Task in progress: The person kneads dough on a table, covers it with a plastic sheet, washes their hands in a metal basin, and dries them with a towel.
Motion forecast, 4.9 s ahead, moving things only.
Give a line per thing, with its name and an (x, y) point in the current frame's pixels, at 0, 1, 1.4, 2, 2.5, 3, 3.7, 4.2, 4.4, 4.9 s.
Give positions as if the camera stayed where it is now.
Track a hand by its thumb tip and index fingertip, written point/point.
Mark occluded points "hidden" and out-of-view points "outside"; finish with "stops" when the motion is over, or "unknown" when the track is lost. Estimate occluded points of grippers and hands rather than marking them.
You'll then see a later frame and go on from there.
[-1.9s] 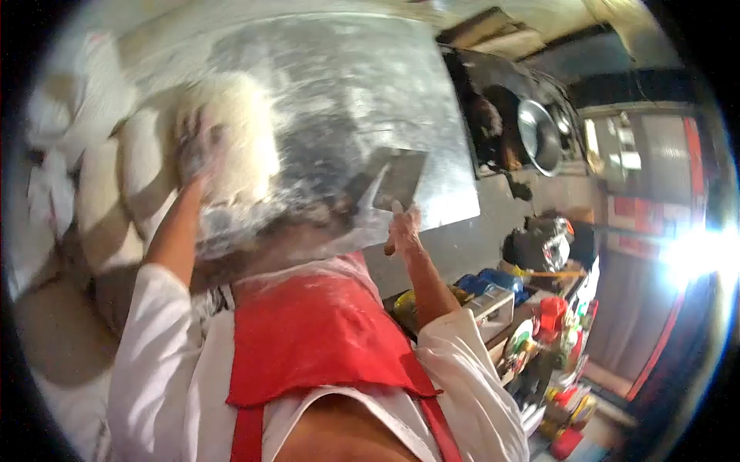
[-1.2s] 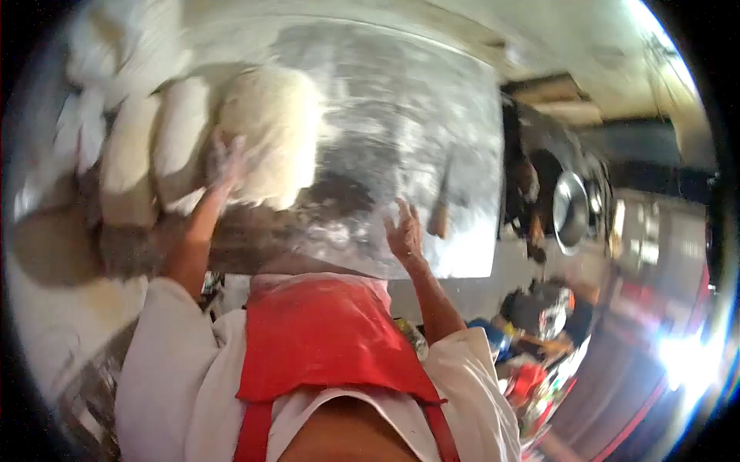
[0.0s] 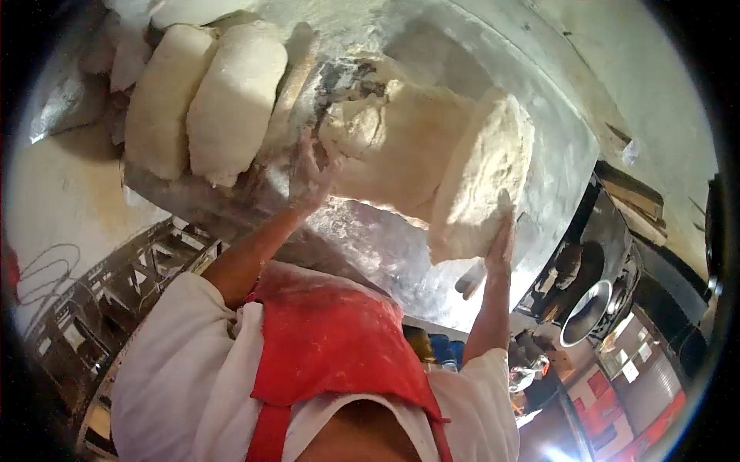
large lump of dough: (434, 167) (478, 167) (472, 168) (474, 167) (473, 169) (473, 171) (473, 169) (469, 166) (424, 146) (377, 129)
wooden rolling pin: (294, 90) (294, 90) (294, 90) (324, 81) (311, 62) (217, 35) stops
left hand: (344, 161)/(316, 132) (496, 203)/(500, 166) (317, 148)/(313, 123) (322, 137)/(314, 103) (293, 92)/(286, 72) (347, 70)/(332, 38) (369, 127)/(379, 110) (452, 138)/(444, 137) (388, 131)/(398, 126) (340, 142)/(323, 114)
right hand: (513, 209)/(502, 197) (509, 200)/(518, 186) (497, 189)/(522, 183) (502, 186)/(522, 181) (502, 187)/(521, 184) (505, 189)/(515, 186) (505, 187)/(518, 183) (503, 189)/(516, 178) (458, 176)/(481, 159) (388, 163)/(433, 148)

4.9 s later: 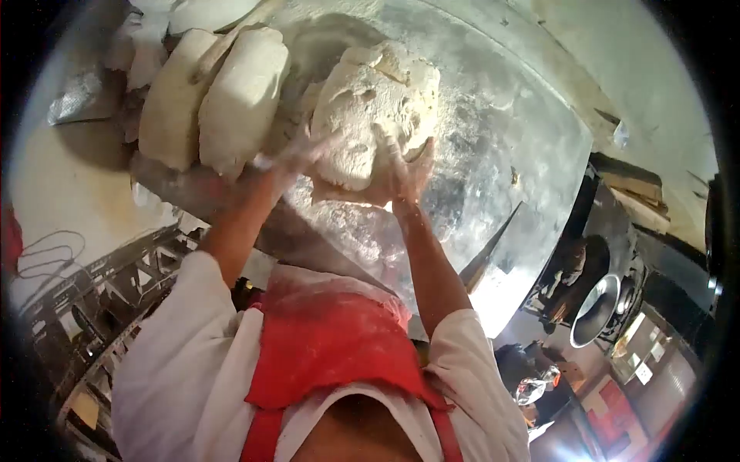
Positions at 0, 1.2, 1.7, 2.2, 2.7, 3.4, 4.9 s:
large lump of dough: (372, 119) (369, 120) (362, 123) (338, 156) (372, 120) (356, 141) (382, 95)
left hand: (337, 129)/(322, 107) (377, 142)/(373, 96) (332, 165)/(305, 108) (324, 174)/(306, 123) (418, 146)/(423, 122) (378, 196)/(385, 159) unknown
right hand: (381, 144)/(425, 134) (400, 123)/(434, 102) (390, 156)/(415, 158) (389, 173)/(428, 159) (398, 117)/(408, 95) (364, 158)/(374, 134) (427, 74)/(435, 57)

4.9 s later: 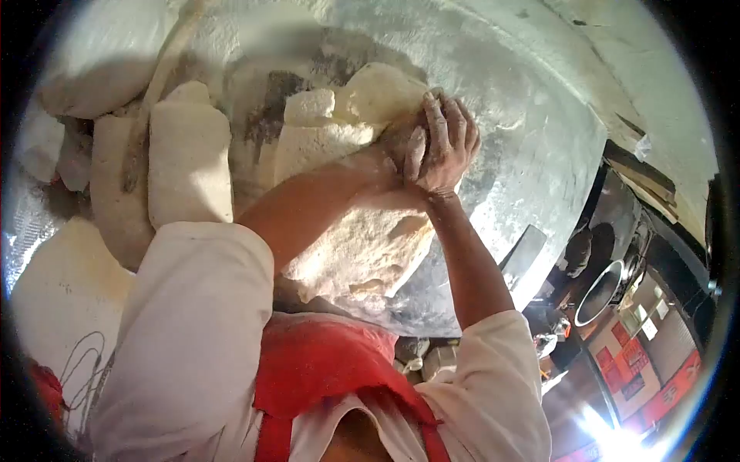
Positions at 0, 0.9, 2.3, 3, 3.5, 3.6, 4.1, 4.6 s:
large lump of dough: (361, 179) (356, 207) (330, 186) (331, 207) (363, 169) (357, 177) (360, 191) (347, 209)
right hand: (421, 133)/(429, 97) (366, 250)/(369, 221) (297, 171)/(285, 143) (286, 237)/(271, 213) (408, 160)/(411, 127) (410, 165)/(413, 132) (384, 235)/(389, 204) (350, 258)/(349, 232)

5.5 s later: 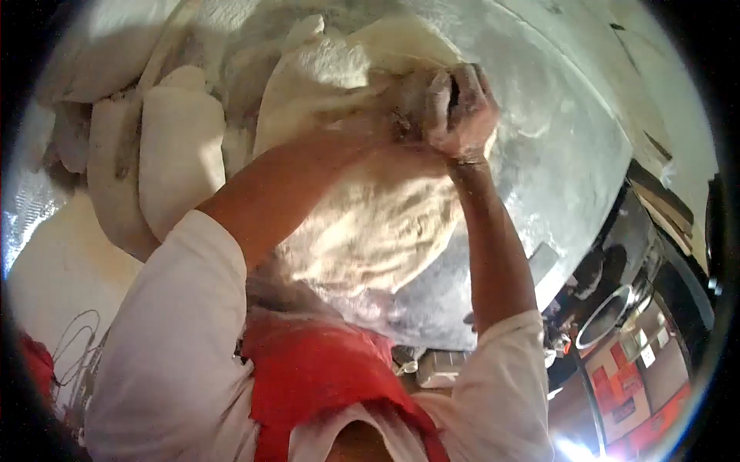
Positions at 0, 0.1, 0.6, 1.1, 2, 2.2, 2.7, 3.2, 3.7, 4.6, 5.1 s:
large lump of dough: (370, 162) (373, 161) (362, 169) (345, 185) (346, 166) (349, 146) (358, 150) (368, 176) (350, 190) (360, 150) (366, 149)
left hand: (450, 114)/(448, 94) (450, 108)/(446, 87) (408, 211)/(409, 192) (378, 256)/(377, 237) (365, 81)/(355, 50) (368, 53)/(357, 32) (451, 168)/(459, 154) (422, 230)/(426, 203) (350, 245)/(338, 227) (417, 128)/(411, 106) (402, 212)/(406, 184)
right hand: (444, 80)/(446, 79) (446, 70)/(448, 69) (405, 163)/(407, 156) (351, 238)/(349, 228) (319, 36)/(331, 30) (335, 26)/(342, 9) (434, 136)/(436, 122) (417, 209)/(422, 193) (309, 244)/(310, 233) (395, 93)/(394, 87) (385, 172)/(381, 162)

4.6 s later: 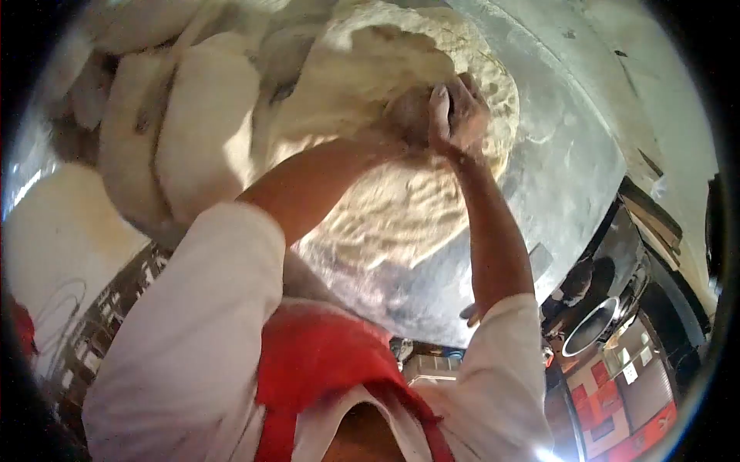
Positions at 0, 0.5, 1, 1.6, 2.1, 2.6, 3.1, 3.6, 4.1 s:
left hand: (441, 122)/(438, 102) (423, 194)/(428, 169) (369, 136)/(361, 123) (346, 200)/(344, 188) (219, 261)/(217, 232) unknown
right hand: (434, 85)/(433, 80) (415, 154)/(411, 145) (308, 105)/(315, 90) (324, 205)/(324, 195) (388, 305)/(403, 286) unknown

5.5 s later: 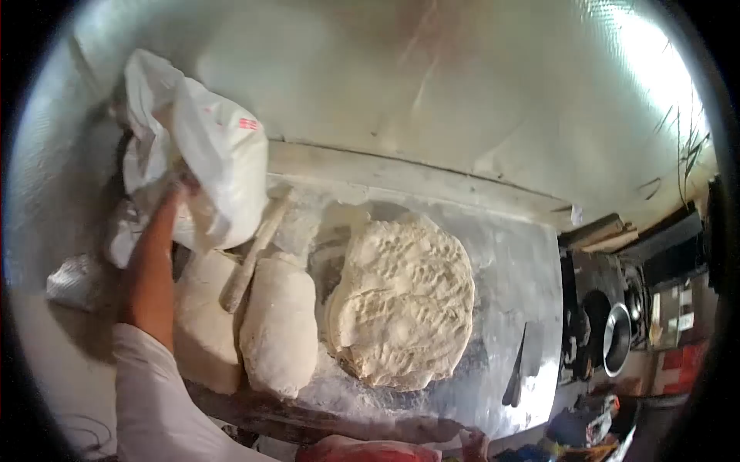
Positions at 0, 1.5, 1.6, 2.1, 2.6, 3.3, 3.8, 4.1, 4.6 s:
large lump of dough: (400, 303) (400, 303) (400, 303) (402, 306) (402, 330) (401, 325) (402, 321) stops
left hand: (205, 157)/(196, 154) (349, 266)/(338, 247) (361, 254)/(348, 230) (389, 245)/(392, 221) (376, 365)/(386, 355) (439, 345)/(432, 321) (432, 332)/(429, 311) (395, 303)/(393, 282) (396, 330)/(389, 308)
right hand: (460, 433)/(466, 430) (484, 363)/(487, 357) (480, 318)/(485, 308) (429, 248)/(442, 230) (447, 363)/(449, 351) (429, 315)/(432, 290) (417, 334)/(416, 311) (365, 300)/(365, 269) (370, 331)/(363, 311)

